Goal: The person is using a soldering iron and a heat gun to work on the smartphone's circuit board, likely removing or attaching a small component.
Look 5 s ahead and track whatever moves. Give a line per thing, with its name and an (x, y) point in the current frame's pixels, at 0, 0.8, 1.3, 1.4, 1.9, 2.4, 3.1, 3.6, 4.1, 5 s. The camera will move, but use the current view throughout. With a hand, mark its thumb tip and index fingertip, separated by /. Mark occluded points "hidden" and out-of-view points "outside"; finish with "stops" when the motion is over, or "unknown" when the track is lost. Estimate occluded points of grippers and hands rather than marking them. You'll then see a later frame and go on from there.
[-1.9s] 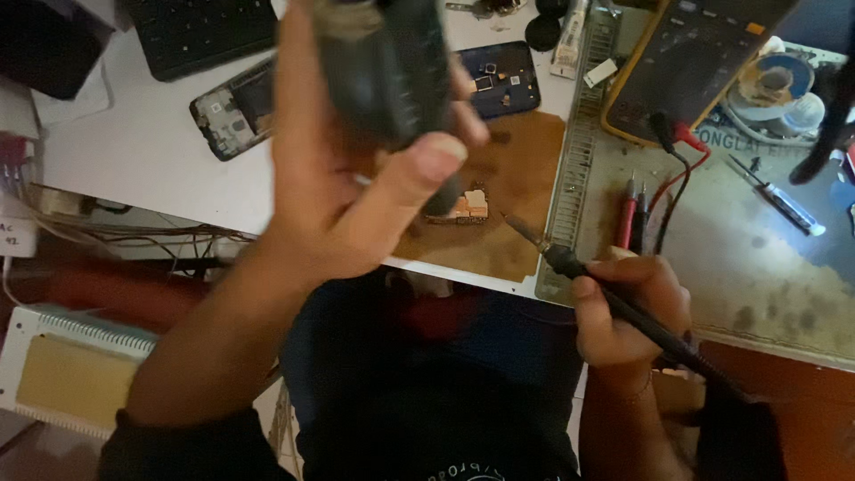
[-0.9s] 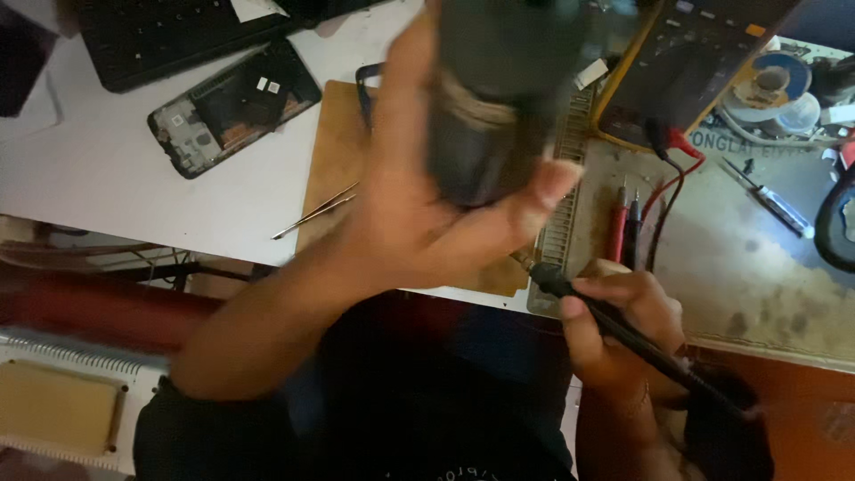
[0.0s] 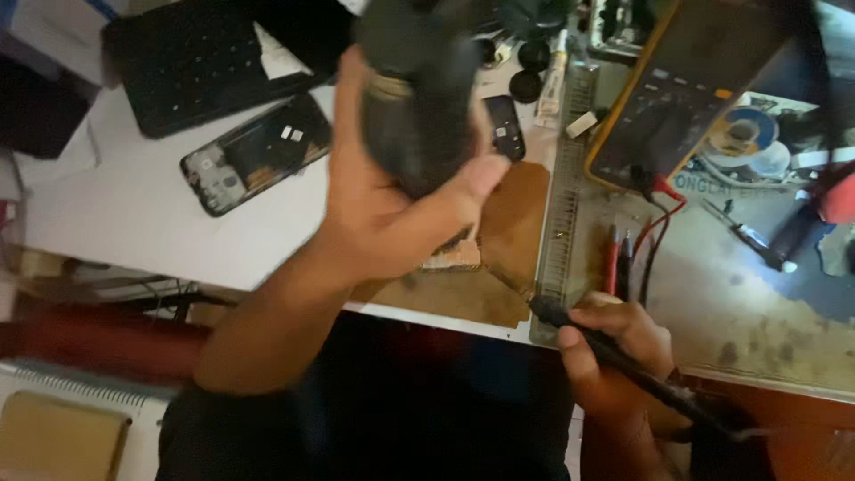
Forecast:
black heat gun: (417, 114) (470, 145) (459, 150) (473, 166) (447, 155) (450, 141) (440, 167) (454, 165) (442, 134) (427, 149)
left hand: (506, 170)/(451, 42) (533, 204)/(488, 75) (530, 220)/(495, 109) (533, 226)/(495, 105) (527, 217)/(478, 103) (518, 208)/(483, 104) (511, 208)/(462, 93) (520, 226)/(474, 117) (510, 198)/(468, 87) (501, 199)/(449, 96)

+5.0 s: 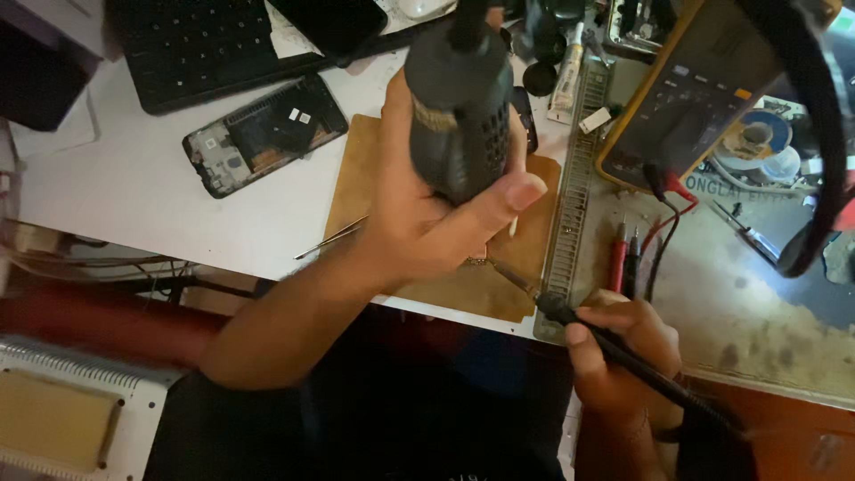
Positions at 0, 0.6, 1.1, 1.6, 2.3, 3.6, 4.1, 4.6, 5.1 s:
black heat gun: (458, 127) (455, 135) (434, 105) (454, 127) (431, 136) (472, 167) (461, 139) (470, 153) (460, 148)
left hand: (532, 183)/(486, 71) (531, 186)/(485, 77) (517, 172)/(460, 39) (528, 208)/(494, 69) (517, 202)/(482, 37) (534, 235)/(507, 100) (527, 211)/(503, 64) (531, 226)/(518, 84) (524, 223)/(509, 72)

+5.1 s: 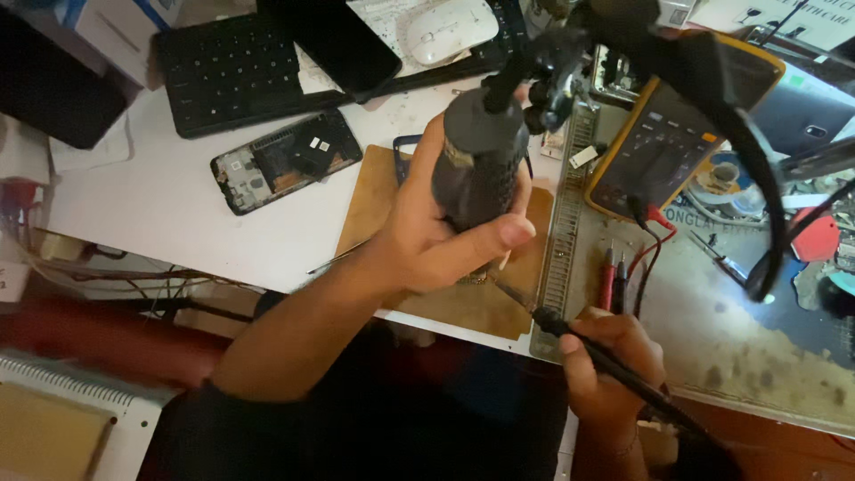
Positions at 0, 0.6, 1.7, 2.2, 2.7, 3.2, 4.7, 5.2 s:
black heat gun: (477, 170) (496, 176) (498, 173) (492, 176) (500, 185) (484, 174) (495, 179) (505, 162)
left hand: (529, 232)/(518, 112) (539, 243)/(526, 116) (539, 243)/(526, 130) (541, 240)/(519, 120) (546, 243)/(521, 115) (536, 232)/(512, 115) (540, 249)/(520, 130) (521, 234)/(519, 108)

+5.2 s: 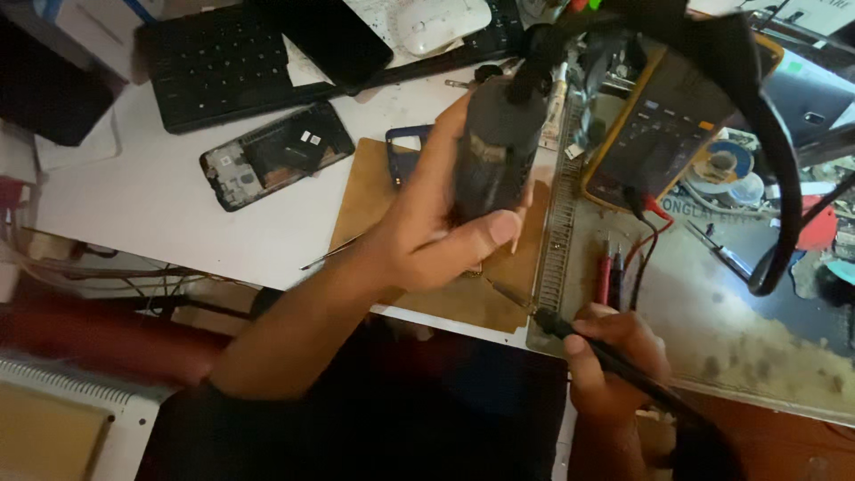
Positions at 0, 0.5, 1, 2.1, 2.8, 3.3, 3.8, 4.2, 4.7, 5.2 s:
black heat gun: (496, 154) (506, 157) (507, 159) (504, 162) (505, 163) (508, 150) (488, 148) (515, 179) (505, 159) (509, 167)
left hand: (513, 228)/(510, 98) (534, 235)/(526, 88) (533, 239)/(526, 94) (530, 233)/(520, 90) (534, 232)/(527, 92) (532, 222)/(525, 83) (515, 227)/(502, 89) (531, 252)/(541, 106) (529, 231)/(534, 96) (529, 244)/(532, 99)

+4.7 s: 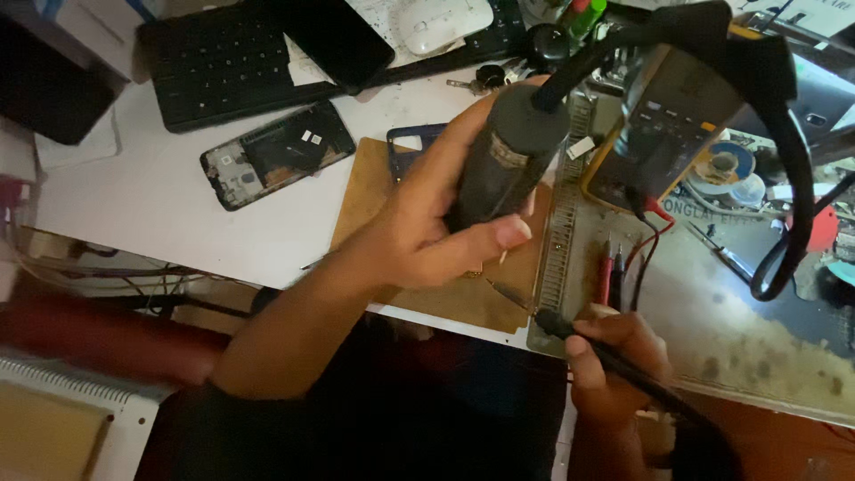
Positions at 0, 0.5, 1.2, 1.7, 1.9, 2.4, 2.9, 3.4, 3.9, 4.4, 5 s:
left hand: (532, 233)/(537, 97) (532, 246)/(535, 100) (531, 238)/(522, 99) (534, 237)/(525, 94) (539, 243)/(532, 98) (531, 234)/(520, 99) (524, 237)/(514, 105) (534, 235)/(522, 97) (532, 234)/(515, 94) stops

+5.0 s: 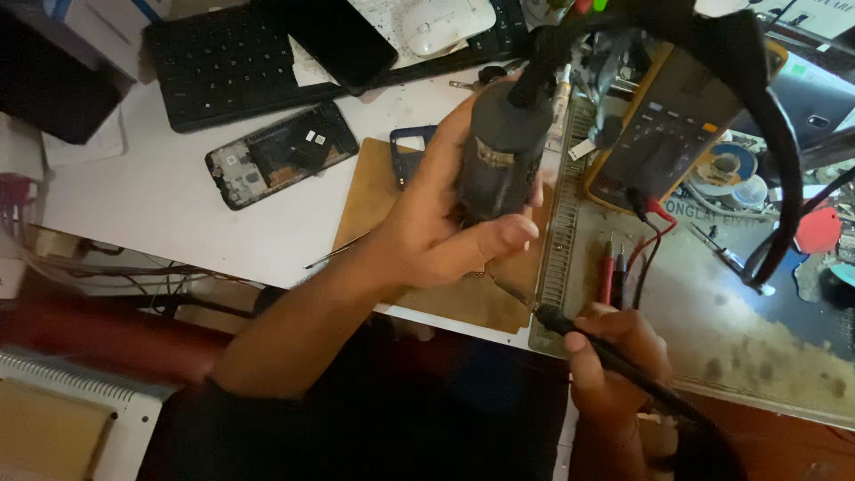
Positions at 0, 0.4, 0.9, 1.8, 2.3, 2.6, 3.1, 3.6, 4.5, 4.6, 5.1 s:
black heat gun: (502, 158) (511, 165) (503, 159) (517, 171) (479, 162) (514, 167) (501, 169) (501, 164) (513, 170) (516, 174) (503, 157)
left hand: (531, 235)/(514, 96) (536, 235)/(528, 95) (530, 235)/(519, 98) (542, 235)/(534, 99) (518, 231)/(499, 103) (536, 243)/(533, 103) (531, 233)/(521, 94) (525, 240)/(522, 109) (528, 253)/(533, 114) (529, 257)/(532, 112) (529, 229)/(517, 93)

